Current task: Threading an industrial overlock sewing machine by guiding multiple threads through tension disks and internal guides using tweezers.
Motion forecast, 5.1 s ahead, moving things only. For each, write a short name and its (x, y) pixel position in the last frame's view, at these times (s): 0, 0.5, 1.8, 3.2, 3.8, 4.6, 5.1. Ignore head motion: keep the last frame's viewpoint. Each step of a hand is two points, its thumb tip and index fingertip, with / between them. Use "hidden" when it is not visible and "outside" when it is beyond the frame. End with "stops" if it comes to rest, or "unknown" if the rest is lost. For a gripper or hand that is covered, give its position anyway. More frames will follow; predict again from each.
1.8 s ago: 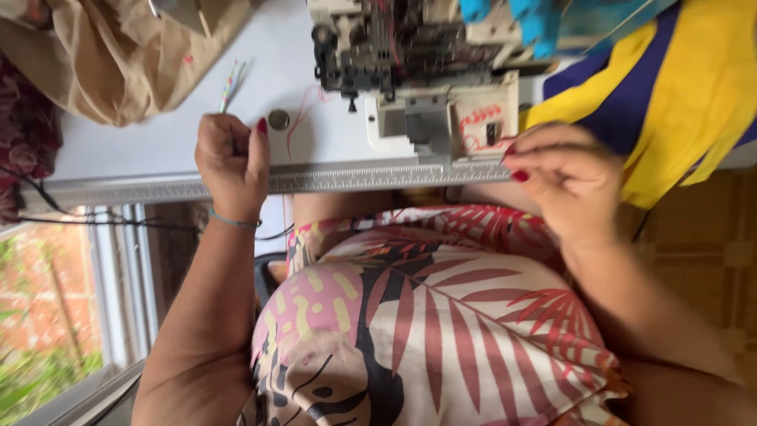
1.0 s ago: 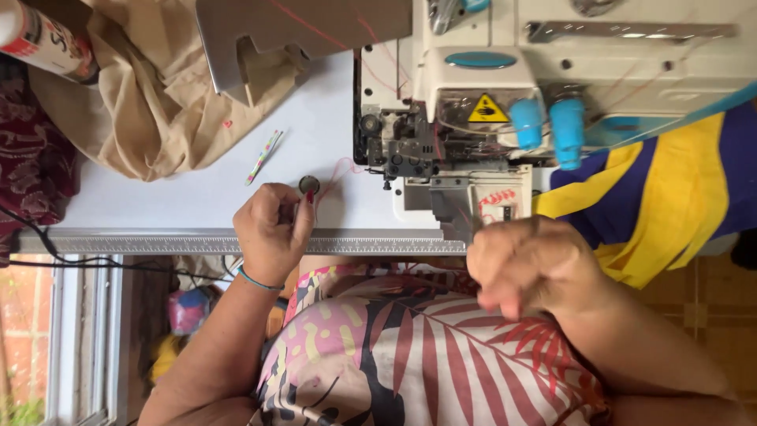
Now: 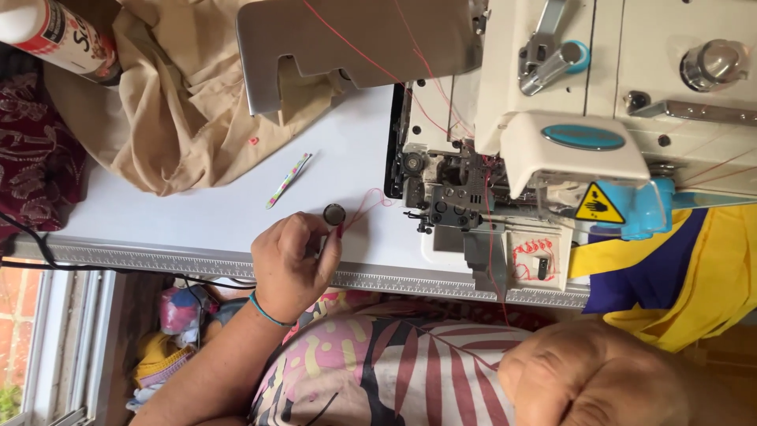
red sewing thread: (503, 302) (497, 239) (490, 171) (501, 168) (500, 168) (482, 175) (460, 214)
left hand: (336, 229)/(324, 234) (333, 233)/(320, 235) (343, 242)/(328, 233) (342, 247)/(331, 237) (333, 244)/(324, 234) (386, 203)/(381, 189) (459, 207)/(441, 197)
right hand: (558, 368)/(564, 360) (527, 260)/(538, 268) (511, 183)/(509, 203) (523, 178)/(525, 215) (522, 182)/(520, 211) (498, 185)/(496, 192) (477, 213)/(480, 211)

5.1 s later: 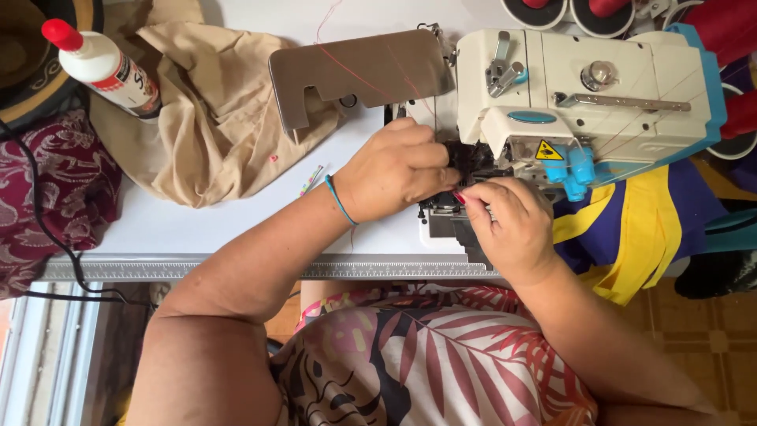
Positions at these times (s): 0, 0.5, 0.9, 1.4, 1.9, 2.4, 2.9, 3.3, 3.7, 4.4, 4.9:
red sewing thread: (459, 189) (461, 181) (457, 173) (461, 183) (472, 229) (475, 221) (468, 197) (466, 204) (465, 204) (461, 170) (463, 172)
left hand: (460, 180)/(445, 175) (459, 174)/(450, 167) (455, 166)/(453, 161) (447, 148)/(431, 157) (435, 142)/(417, 143) (433, 141)/(412, 146) (434, 141)/(416, 144) (433, 139)/(418, 142) (432, 142)/(428, 140) (428, 148)/(423, 144) (430, 148)/(424, 144)
right hand: (469, 191)/(471, 189) (468, 185)/(469, 187) (466, 183)/(465, 186) (470, 190)/(472, 195) (536, 324)/(498, 337) (541, 338)/(521, 353) (537, 268)/(513, 333) (556, 279)/(535, 344) (487, 223)/(489, 227) (473, 175)/(472, 186) (475, 176)/(473, 186)

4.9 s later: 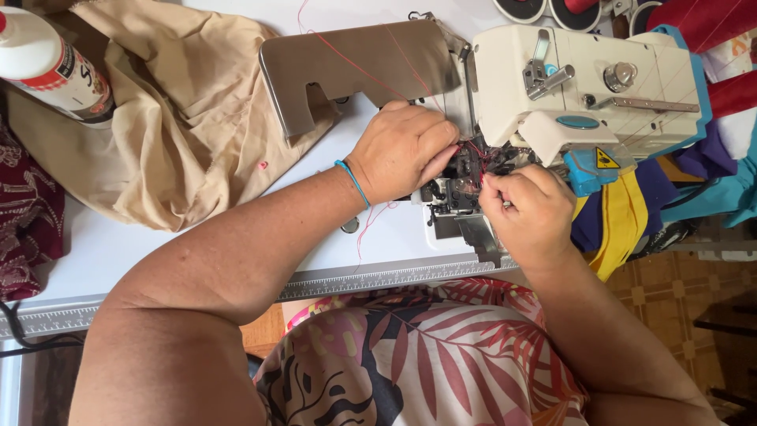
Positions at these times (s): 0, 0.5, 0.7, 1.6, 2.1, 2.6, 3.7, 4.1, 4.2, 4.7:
red sewing thread: (481, 170) (482, 169) (482, 170) (481, 163) (476, 158) (426, 120) (327, 57) (340, 74) (338, 75) (337, 83)
left hand: (457, 148)/(446, 144) (457, 149)/(446, 144) (457, 148)/(445, 143) (477, 158)/(471, 155) (476, 154)/(465, 157) (432, 83)/(432, 90) (425, 155)/(439, 123) (446, 152)/(447, 149) (442, 148)/(442, 147) (456, 162)/(457, 153)
right hand: (495, 174)/(494, 184) (493, 174)/(494, 184) (495, 174)/(494, 184) (494, 166)/(491, 180) (485, 177)/(490, 171) (541, 259)/(538, 248) (547, 238)/(544, 227) (545, 236)/(546, 229) (549, 236)/(548, 229) (544, 248)/(541, 243)

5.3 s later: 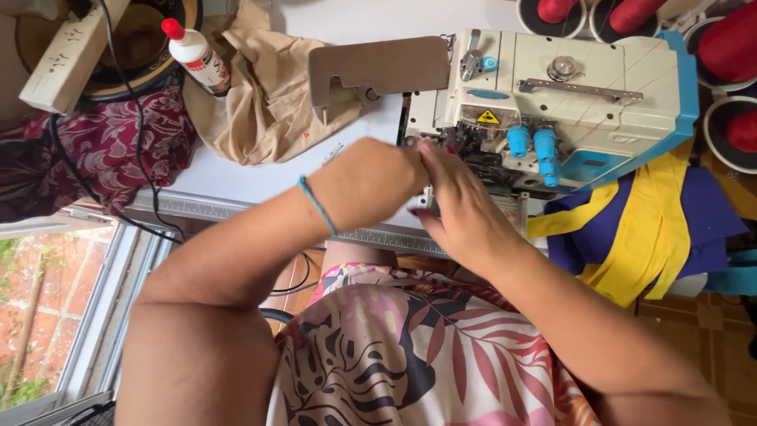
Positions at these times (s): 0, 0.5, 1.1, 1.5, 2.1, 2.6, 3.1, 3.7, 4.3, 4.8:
hinged metal cloth plate: (378, 66) (386, 64) (367, 92) (382, 132) (409, 118) (410, 117) (410, 121) (418, 133) stops
white hinged looper cover: (511, 213) (511, 213) (511, 213) (511, 213) (511, 213) (511, 213) (511, 213) (511, 213) (489, 218) (493, 215)
red sewing thread: (423, 148) (386, 147) (398, 82) (390, 79) (404, 122) (404, 124) (404, 124) (404, 124) (424, 119) (421, 126)
left hand: (408, 181)/(403, 185) (320, 51)/(317, 36) (328, 117)/(310, 82) (355, 187)/(350, 137) (406, 194)/(375, 184) (412, 196)/(367, 188) (412, 193)/(368, 193) (366, 162)/(360, 154) (408, 110)/(407, 110) (401, 115)/(386, 123)
right hand: (418, 205)/(415, 169) (387, 151)/(415, 167) (381, 60)/(410, 101) (375, 62)/(412, 91) (304, 154)/(305, 155) (625, 199)/(664, 181) (577, 200)/(621, 170) (531, 235)/(553, 222) (497, 248)/(511, 232) (500, 239)/(520, 233)

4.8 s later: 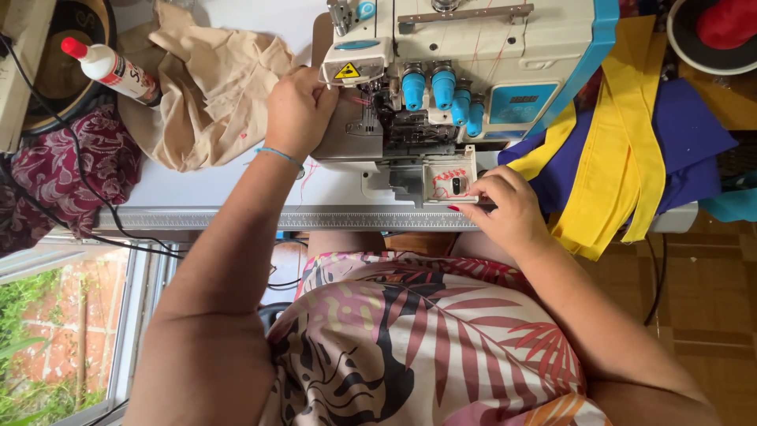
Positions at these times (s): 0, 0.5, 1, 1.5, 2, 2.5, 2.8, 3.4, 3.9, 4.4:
white hinged looper cover: (445, 180) (444, 143) stops
clear eye guard with yellow warning sticker: (348, 71) (348, 71) (348, 71) (348, 71) (367, 112) (380, 113) stops
metal presser foot arm: outside outside outside outside outside outside outside outside (355, 7) (340, 58)
left hand: (328, 91)/(313, 103) (329, 89)/(318, 101) (329, 89)/(315, 104) (340, 90)/(325, 101) (343, 87)/(332, 97) (346, 78)/(322, 97) (320, 70)/(293, 87) outside outside (341, 82)/(334, 81)
right hand: (457, 205)/(475, 194) (470, 152)/(502, 167) (462, 137)/(468, 153) (443, 173)/(466, 191) (383, 153)/(364, 105) (356, 377)/(316, 354) unknown

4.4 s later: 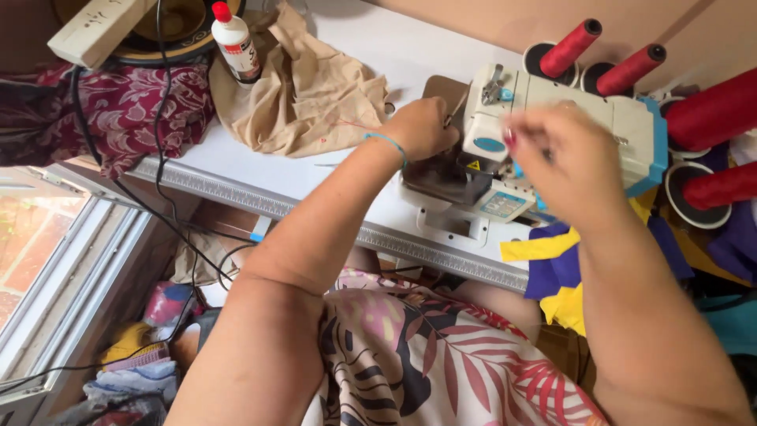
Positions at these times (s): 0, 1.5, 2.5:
metal presser foot arm: (455, 114) (450, 171) hidden
left hand: (447, 132)/(437, 128) (446, 170)/(418, 127) (521, 308)/(503, 294)
right hand: (515, 136)/(502, 121) (527, 224)/(512, 210) (562, 400)/(568, 385)

